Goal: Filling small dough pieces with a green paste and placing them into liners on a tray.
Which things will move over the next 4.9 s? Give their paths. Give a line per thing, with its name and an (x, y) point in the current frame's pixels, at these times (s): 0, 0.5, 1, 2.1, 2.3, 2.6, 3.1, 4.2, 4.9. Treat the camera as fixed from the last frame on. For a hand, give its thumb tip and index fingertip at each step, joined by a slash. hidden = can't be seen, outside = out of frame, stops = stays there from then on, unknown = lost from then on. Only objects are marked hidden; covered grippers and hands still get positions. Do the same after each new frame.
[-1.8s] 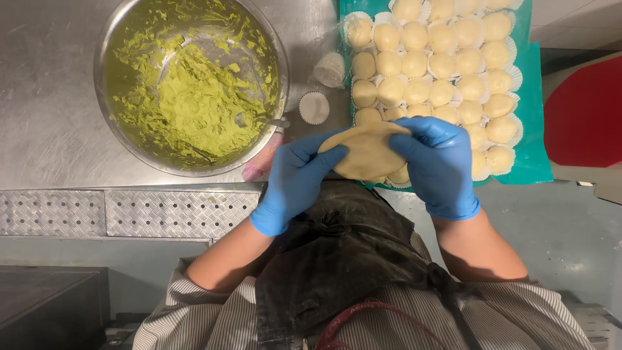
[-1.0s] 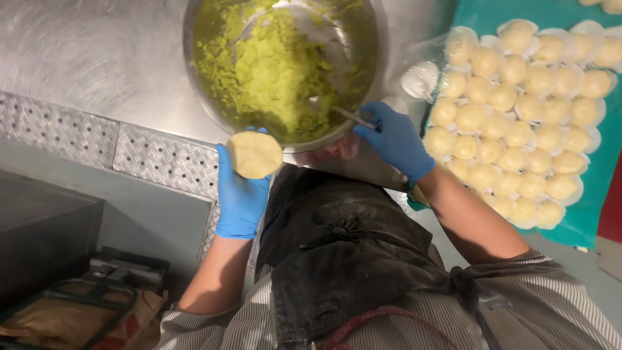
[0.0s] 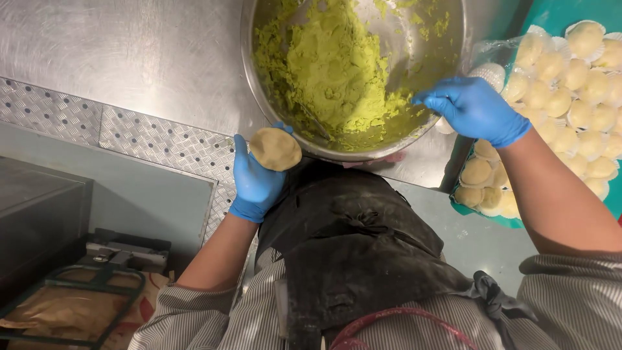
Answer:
dough piece filled with green paste: (275, 149) (289, 147) (382, 116) (404, 116) (404, 118) (395, 111) (405, 121) (394, 107) (387, 110)
metal spoon: (413, 102) (416, 98) (442, 141) (469, 154) (471, 157) (477, 161) (529, 137) (492, 149) (490, 138)
left hand: (237, 137)/(279, 124) (254, 132)/(285, 126) (396, 130)/(394, 95) (427, 145)/(417, 93) (425, 140)/(420, 96) (413, 126)/(413, 95) (416, 147)/(417, 93) (412, 115)/(406, 76) (373, 114)/(395, 91)
right hand: (427, 104)/(420, 100) (437, 76)/(423, 90) (472, 139)/(454, 135) (516, 147)/(491, 156) (521, 152)/(496, 160) (530, 166)/(505, 169) outside/(597, 142) (570, 160)/(529, 161) (601, 151)/(552, 147)

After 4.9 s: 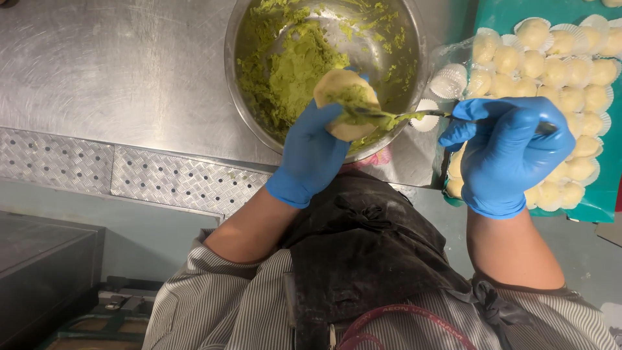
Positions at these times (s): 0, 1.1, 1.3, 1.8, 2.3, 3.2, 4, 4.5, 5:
dough piece filled with green paste: (347, 104) (421, 159) (458, 185) (514, 204) (523, 204) (507, 213) (527, 219) (526, 203) (525, 212)
metal spoon: (432, 114) hidden hidden (442, 152) stops
left hand: (335, 108)/(352, 87) (415, 156)/(435, 141) (468, 182)/(488, 172) (522, 208)/(537, 187) (524, 210)/(537, 189) (528, 209)/(534, 195) (528, 217)/(552, 194) (552, 207)/(560, 175) (540, 211)/(552, 196)
right hand: (523, 112)/(489, 118) (445, 173)/(450, 174) (468, 200)/(489, 201) (538, 215)/(551, 205) (539, 212)/(558, 200) (519, 208)/(533, 196) (529, 226)/(544, 211) (535, 205)/(547, 193) (530, 215)/(547, 204)

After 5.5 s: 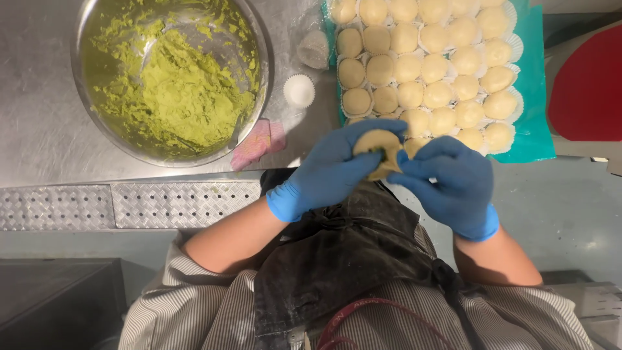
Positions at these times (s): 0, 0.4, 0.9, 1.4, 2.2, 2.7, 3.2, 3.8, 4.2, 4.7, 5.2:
dough piece filled with green paste: (379, 154) (386, 166) (388, 180) (397, 155) (380, 192) (375, 202) (378, 192) (393, 183) (439, 167) (428, 158) (374, 187)
left hand: (379, 157)/(400, 125) (387, 159)/(410, 126) (381, 169)/(413, 143) (387, 170)/(412, 123) (374, 172)/(406, 130) (396, 137)/(435, 111) (341, 100)/(446, 115) (372, 131)/(412, 123) (254, 151)/(251, 141) (300, 164)/(288, 140) (332, 139)/(400, 122)
right hand: (393, 173)/(407, 165) (403, 170)/(414, 152) (392, 189)/(407, 159) (412, 165)/(425, 158) (378, 193)/(394, 163) (378, 227)/(390, 212) (376, 216)/(391, 187) (412, 173)/(412, 172) (464, 136)/(464, 156) (454, 131)/(450, 139) (369, 199)/(379, 181)

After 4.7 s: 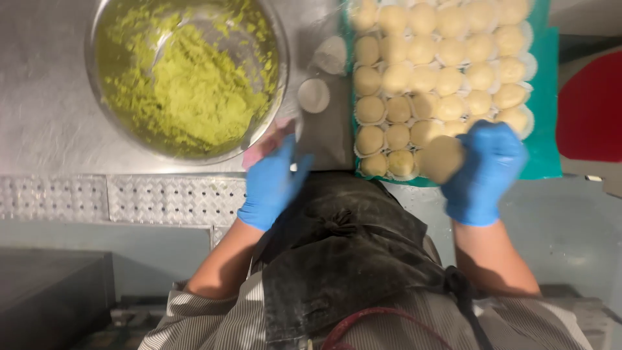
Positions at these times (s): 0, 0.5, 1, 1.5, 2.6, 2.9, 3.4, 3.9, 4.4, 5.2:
dough piece filled with green paste: (442, 159) (388, 187) (393, 177) (461, 153) (467, 163) (468, 167) (421, 144) (439, 162) (413, 143) (404, 2)
white paper liner: (313, 95) (313, 95) (313, 95) (313, 95) (313, 95) (325, 87) (435, 133) (411, 132) (414, 128) outside
left hand: (310, 158)/(299, 133) (349, 135)/(419, 121) (353, 109)/(433, 116) (429, 159)/(416, 89) (320, 102)/(319, 99) (334, 103)/(322, 98) (416, 160)/(417, 143) (384, 125)/(406, 105) (394, 108)/(416, 102) (333, 128)/(325, 92)
right hand: (472, 133)/(467, 142) (382, 199)/(394, 181) (396, 185)/(406, 166) (497, 143)/(489, 142) (529, 138)/(485, 153) (513, 152)/(472, 140) (423, 139)/(422, 148) (451, 164)/(434, 134) (412, 144)/(428, 121) outside

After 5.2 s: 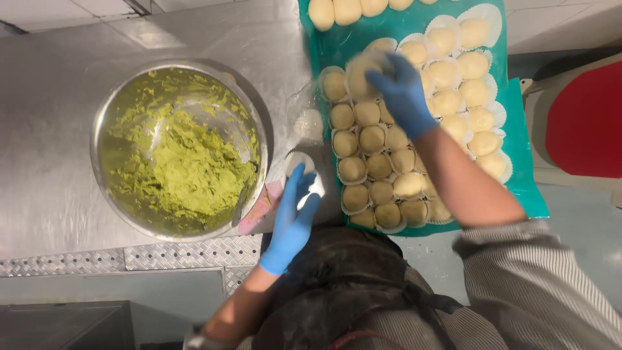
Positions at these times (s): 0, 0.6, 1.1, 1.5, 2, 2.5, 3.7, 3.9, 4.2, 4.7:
dough piece filled with green paste: (365, 75) (355, 52) (367, 45) (367, 45) (367, 45) (367, 45) hidden hidden hidden hidden
white paper liner: (362, 76) (352, 51) (365, 44) (365, 44) (365, 44) (365, 44) hidden hidden hidden hidden
plain dough piece: hidden outside (416, 33) (382, 84) (337, 151) (317, 188) (287, 224) (291, 221) (288, 229) (290, 223)
left hand: (315, 201)/(304, 168) (289, 204)/(287, 182) (282, 212)/(284, 194) (281, 212)/(282, 194) (318, 165)/(308, 131) (282, 211)/(279, 190) (241, 253)/(244, 234) (247, 253)/(246, 228) (245, 252)/(248, 234) (239, 259)/(238, 232)
right hand: (373, 74)/(380, 55) (349, 63)/(346, 45) unknown

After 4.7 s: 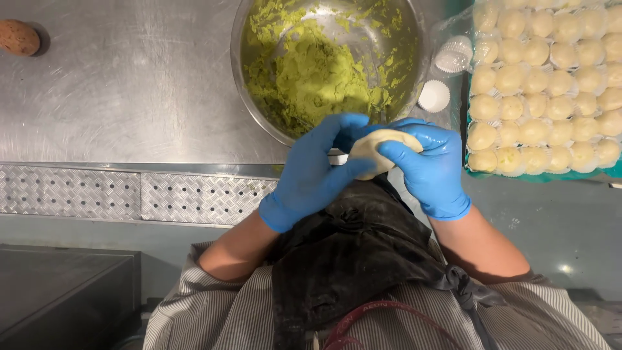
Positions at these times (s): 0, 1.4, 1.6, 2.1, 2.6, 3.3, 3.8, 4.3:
metal spoon: (385, 110) (385, 110) (385, 110) (385, 110) (380, 116) (331, 101) (317, 94) (323, 124)
plain dough piece: (383, 153) (242, 166) (242, 167) (249, 160) (259, 157) (268, 157) (264, 157) (258, 154)
slim metal utensil: hidden (308, 113) (294, 96) (303, 90) stops
left hand: (367, 158)/(368, 130) (215, 163)/(239, 147) (211, 170)/(235, 154) (216, 158)/(241, 146) (215, 146)/(252, 139) (225, 151)/(259, 137) (224, 153)/(261, 140) (249, 154)/(244, 139)
right hand: (387, 141)/(382, 134) (309, 128)/(318, 128) (299, 100)/(313, 102) (355, 88)/(342, 79) (384, 126)/(386, 120) (349, 110)/(336, 104) (327, 100)/(327, 106) (344, 131)/(336, 129)

